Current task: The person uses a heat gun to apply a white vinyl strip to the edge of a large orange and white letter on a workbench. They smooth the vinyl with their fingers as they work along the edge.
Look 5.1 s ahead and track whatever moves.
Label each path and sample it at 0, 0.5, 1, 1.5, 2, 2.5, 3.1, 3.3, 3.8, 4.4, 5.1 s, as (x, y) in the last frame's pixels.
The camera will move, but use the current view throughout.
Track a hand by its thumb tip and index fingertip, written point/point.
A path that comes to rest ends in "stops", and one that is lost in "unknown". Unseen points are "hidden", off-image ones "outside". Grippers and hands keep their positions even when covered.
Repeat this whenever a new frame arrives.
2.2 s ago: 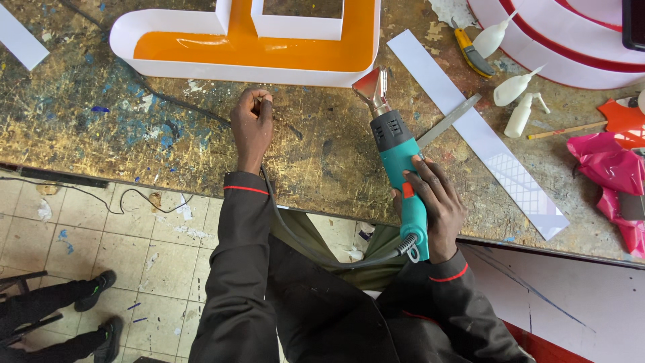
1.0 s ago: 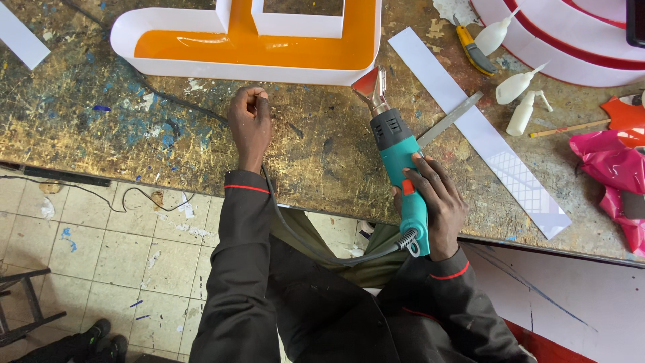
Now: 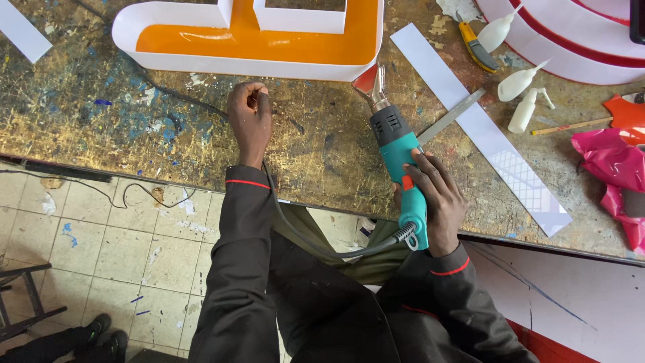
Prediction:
teal heat gun: (401, 156) (410, 152) (420, 152) (417, 152) (414, 153) (403, 155) (411, 157) (410, 159) stops
large orange and white letter: (259, 36) (259, 36) (259, 36) (263, 28) (265, 28) (263, 29) (239, 27) (238, 28) (241, 44) stops
left hand: (260, 92)/(264, 90) (268, 87)/(270, 86) (359, 66)/(356, 69) (361, 64)/(356, 70) (343, 46)/(347, 48) (332, 64)/(326, 70) (303, 67)/(290, 82) (271, 72)/(269, 70) (226, 81)/(209, 64) (235, 83)/(236, 75) (245, 82)/(245, 77)
right hand: (393, 184)/(403, 167) (399, 181)/(411, 165) (404, 183)/(423, 166) (403, 183)/(418, 166) (401, 184)/(416, 165) (396, 187)/(403, 167) (404, 192)/(414, 171) (413, 191)/(420, 170) (413, 194)/(416, 173) stops

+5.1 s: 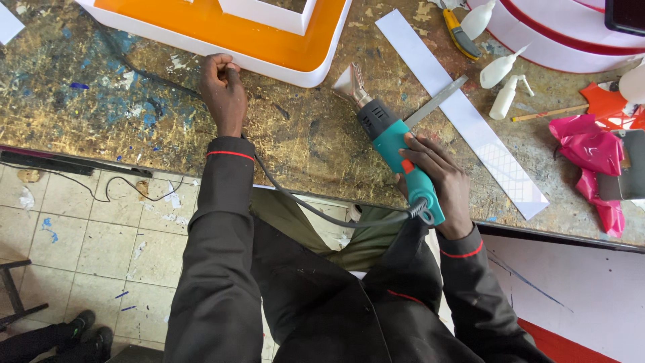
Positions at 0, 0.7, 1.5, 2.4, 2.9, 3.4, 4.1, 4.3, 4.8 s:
teal heat gun: (392, 143) (393, 145) (391, 133) (390, 121) (392, 109) (392, 127) (397, 153) stops
left hand: (230, 65)/(230, 59) (232, 67)/(234, 62) (233, 68)/(234, 62) (233, 68)/(233, 62) (233, 68)/(233, 62) (230, 65)/(231, 60) (313, 48)/(314, 56) (313, 50)/(322, 60) (325, 46)/(326, 45)
right hand: (399, 177)/(399, 157) (398, 177)/(400, 158) (395, 166)/(399, 143) (392, 153)/(395, 133) (389, 140)/(396, 123) (394, 158)/(397, 142) (397, 182)/(401, 165) stops

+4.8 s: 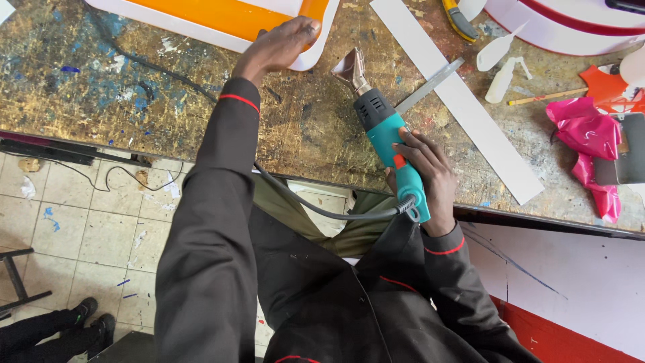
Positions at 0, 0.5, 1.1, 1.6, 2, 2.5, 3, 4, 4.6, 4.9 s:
teal heat gun: (386, 137) (386, 132) (386, 134) (384, 136) (379, 137) (386, 133) (410, 94) outside stops
long white vinyl strip: (458, 97) (458, 97) (458, 97) (458, 97) (458, 97) (458, 97) (458, 97) (458, 97) (462, 105) (467, 78)
left hand: (318, 26)/(320, 26) (317, 17)/(323, 19) (307, 5)/outside (261, 51)/(265, 49) (252, 65)/(255, 61) (252, 66)/(256, 64) (243, 85)/(265, 101) (183, 5)/(198, 6) (287, 64)/(287, 67) (304, 69)/(296, 75)
right hand: (388, 168)/(393, 149) (389, 165)/(391, 148) (389, 166)/(392, 148) (383, 165)/(386, 151) (381, 168)/(388, 160) (382, 165)/(395, 152) (396, 130)/(408, 114) (428, 75)/(438, 40) (468, 136)/(487, 99) (472, 127)/(486, 99)

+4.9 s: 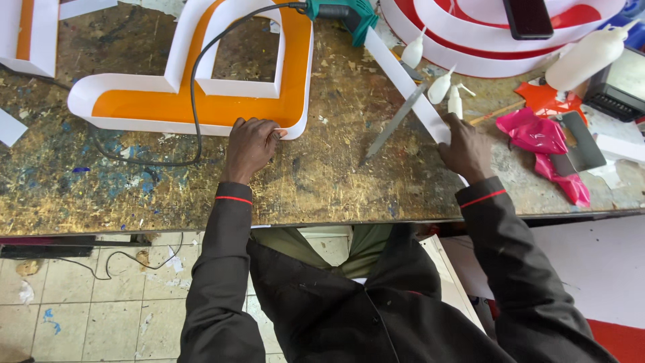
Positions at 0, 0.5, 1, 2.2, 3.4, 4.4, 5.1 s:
large orange and white letter: (200, 89) (202, 95) (210, 94) (212, 111) (213, 121) stops
long white vinyl strip: (423, 109) (473, 107) (380, 154) (323, 108) (321, 118) stops
left hand: (285, 128)/(279, 134) (283, 130)/(276, 138) (300, 132)/(293, 134) (311, 148)/(309, 143) (309, 146)/(313, 139) (262, 147)/(259, 143) (264, 146)/(260, 147)
right hand: (440, 147)/(445, 122) (511, 152)/(498, 127) (399, 191)/(393, 148) (328, 111)/(323, 91) (328, 115)/(325, 94) stops

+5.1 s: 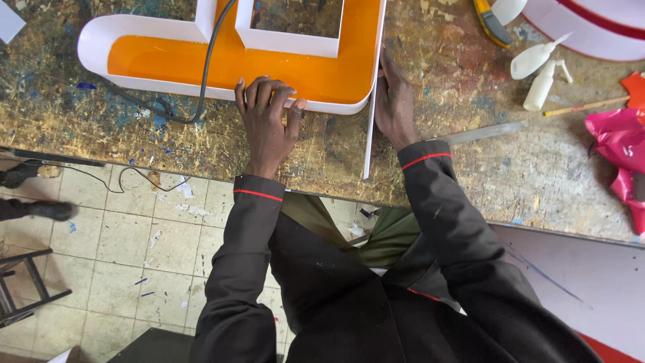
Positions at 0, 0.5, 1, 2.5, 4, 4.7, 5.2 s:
left hand: (301, 100)/(295, 99) (300, 101)/(295, 100) (300, 99)/(294, 100) (302, 98)/(294, 102) (350, 101)/(352, 107) (352, 101)/(349, 92) (342, 102)/(339, 98)
right hand: (381, 74)/(380, 47) (383, 72)/(383, 41) (374, 103)/(381, 38) (377, 99)/(377, 40) (378, 94)/(383, 42) stops

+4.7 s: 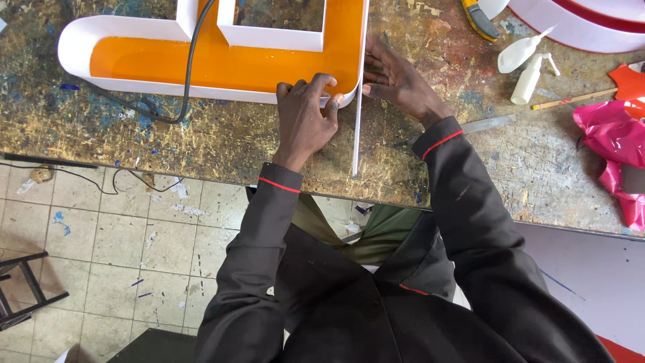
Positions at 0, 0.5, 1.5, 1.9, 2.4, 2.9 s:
left hand: (336, 97)/(334, 88) (326, 99)/(323, 94) (333, 93)/(318, 88) (333, 91)/(316, 96) (333, 93)/(319, 90) (331, 93)/(319, 91)
right hand: (362, 89)/(366, 34) (362, 89)/(364, 32) (363, 89)/(363, 33) (367, 41)/(362, 29) (367, 34)/(364, 1) (367, 37)/(366, 4)

